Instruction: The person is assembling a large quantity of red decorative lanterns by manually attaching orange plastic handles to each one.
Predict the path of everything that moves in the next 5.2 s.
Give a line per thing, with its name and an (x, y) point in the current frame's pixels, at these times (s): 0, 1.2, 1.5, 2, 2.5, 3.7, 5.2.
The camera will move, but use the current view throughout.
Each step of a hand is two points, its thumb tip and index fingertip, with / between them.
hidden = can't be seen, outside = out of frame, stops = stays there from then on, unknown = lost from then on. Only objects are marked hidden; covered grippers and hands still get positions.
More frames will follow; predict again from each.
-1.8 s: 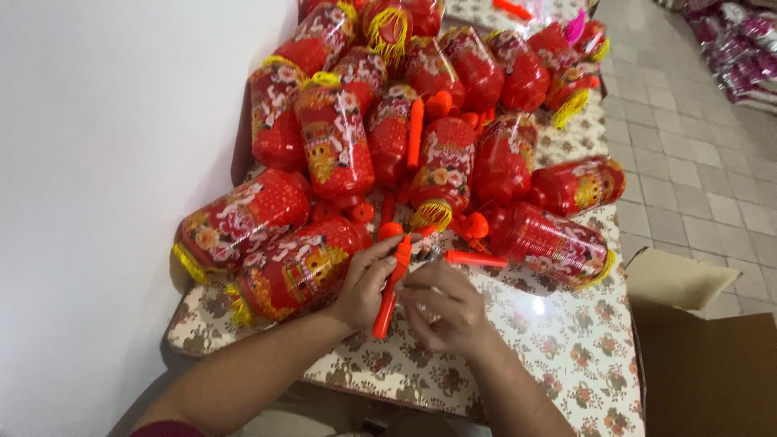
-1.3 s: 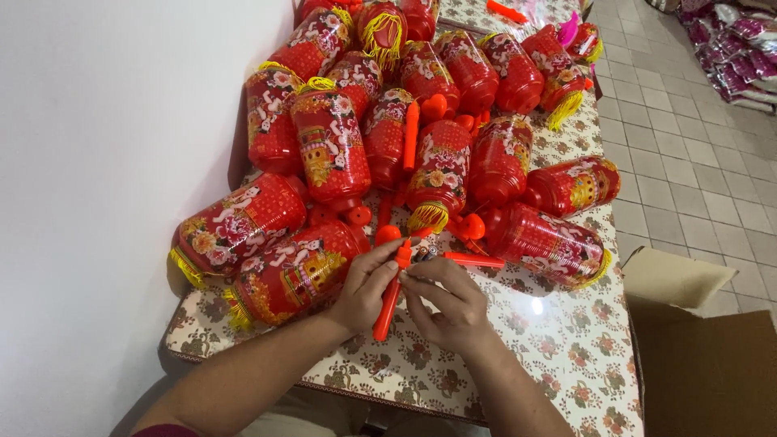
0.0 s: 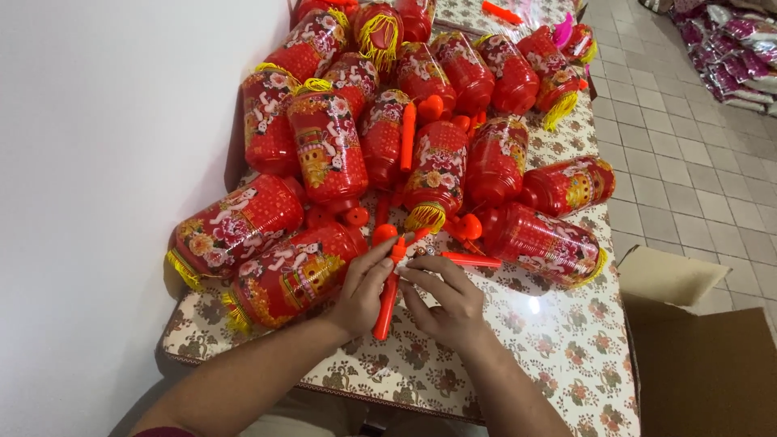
small white tissue wad: (399, 267) (395, 277) (385, 298) (386, 295) (381, 304) (383, 304) (391, 281)
left hand: (394, 258)/(410, 231) (394, 257)/(417, 237) (385, 256)/(409, 235) (388, 259)/(414, 239) (384, 255)/(410, 238) (385, 254)/(403, 237) (392, 253)/(418, 249)
right hand: (403, 277)/(398, 272) (395, 286)/(393, 290) (385, 305)/(386, 313) (401, 295)/(387, 302) (400, 305)/(381, 317) (394, 311)/(383, 315) (395, 285)/(386, 283)

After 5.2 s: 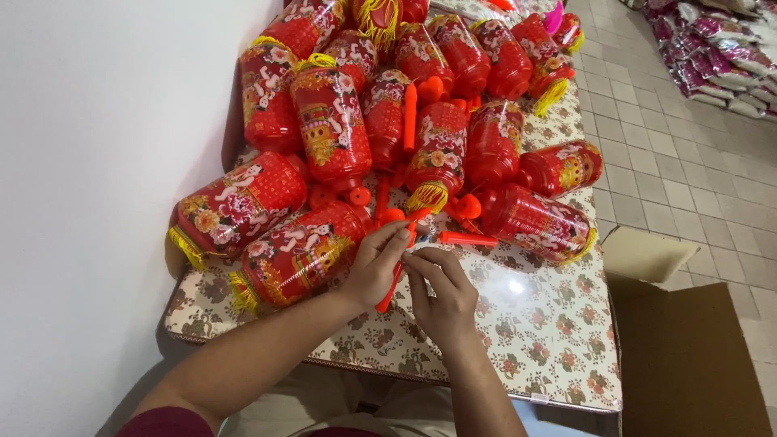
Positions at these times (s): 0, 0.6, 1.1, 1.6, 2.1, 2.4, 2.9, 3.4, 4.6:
orange plastic lantern handle: (396, 271) (390, 265) (389, 267) (390, 268) (389, 256) (400, 248) (430, 215) (452, 229) (434, 264)
small white tissue wad: (407, 254) (395, 276) (400, 259) (400, 259) (395, 298) (425, 288) (481, 213) (499, 217) hidden
left hand: (407, 227)/(429, 224) (390, 224)/(415, 240) (391, 225)/(414, 245) (405, 214)/(423, 245) (381, 218)/(408, 240) (381, 224)/(413, 230) (391, 227)/(413, 208) (442, 258)/(435, 222) (439, 275)/(432, 257)
right hand: (410, 258)/(402, 255) (396, 283)/(393, 281) (401, 269)/(400, 264) (404, 266)/(398, 263) (386, 307)/(389, 289) (410, 291)/(413, 276) (469, 221)/(463, 202) (495, 224)/(492, 208) (435, 252)/(427, 243)

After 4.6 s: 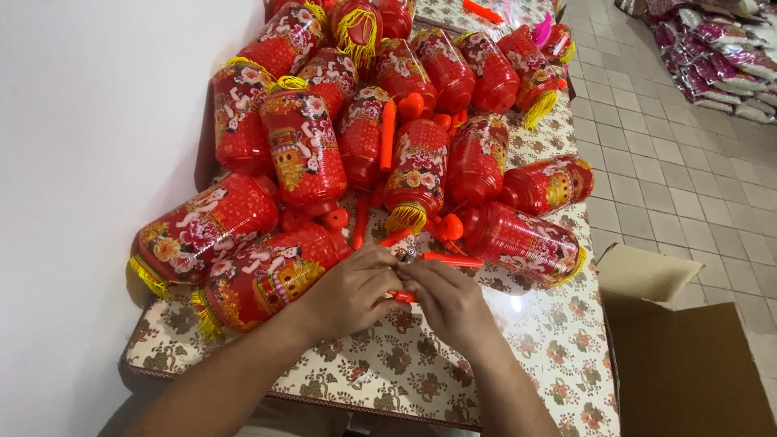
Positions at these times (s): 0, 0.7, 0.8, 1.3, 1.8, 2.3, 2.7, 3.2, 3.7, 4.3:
orange plastic lantern handle: (404, 296) (425, 293) (424, 294) (437, 295) (437, 289) (439, 286) (440, 285) (440, 287) (436, 305) (423, 357)
small white tissue wad: hidden (414, 281) (414, 283) (414, 278) (405, 286) (402, 283) (400, 280) (394, 281) (397, 297) (380, 342)
red lantern with yellow tassel: (271, 276) (271, 276) (271, 276) (271, 276) (271, 276) (271, 276) (271, 276) (271, 276) (279, 276) (272, 297)
left hand: (410, 308)/(403, 288) (407, 303)/(400, 266) (408, 302)/(415, 262) (400, 286)/(414, 280) (405, 293)/(400, 289) (399, 288)/(414, 289) (392, 281)/(407, 276) (389, 272)/(407, 267) (388, 301)/(403, 293) (366, 360)/(390, 331)
right hand: (405, 283)/(398, 272) (411, 299)/(412, 278) (419, 299)/(413, 278) (414, 294)/(412, 261) (417, 295)/(417, 260) (417, 291)/(415, 265) (421, 290)/(423, 266) (419, 290)/(420, 269) (421, 310)/(418, 288) (407, 366)/(408, 343)

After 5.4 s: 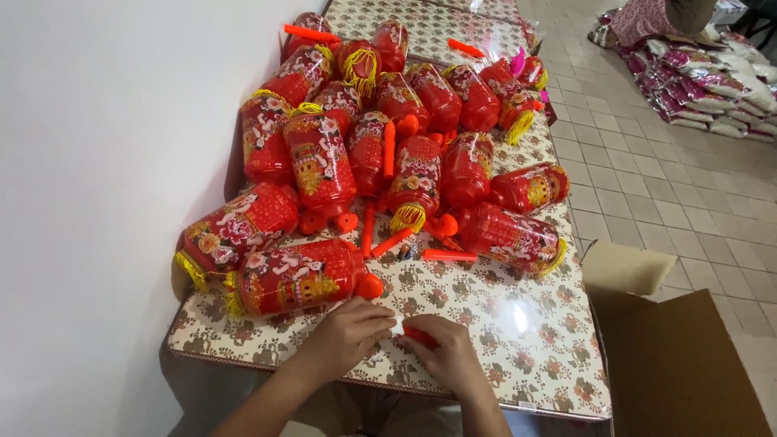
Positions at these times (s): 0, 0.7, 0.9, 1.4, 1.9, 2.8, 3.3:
small white tissue wad: (396, 325) (394, 325) (388, 325) (383, 323) (381, 318) stops
left hand: (381, 333)/(396, 320) (373, 328)/(396, 309) (374, 327)/(391, 310) (384, 334)/(383, 311) (385, 333)/(380, 308) (382, 333)/(382, 308) (387, 332)/(390, 302)
right hand: (397, 342)/(399, 328) (403, 339)/(408, 323) (406, 336)/(407, 322) (405, 337)/(407, 321) (406, 336)/(410, 320) (405, 338)/(410, 320) (418, 329)/(415, 321)

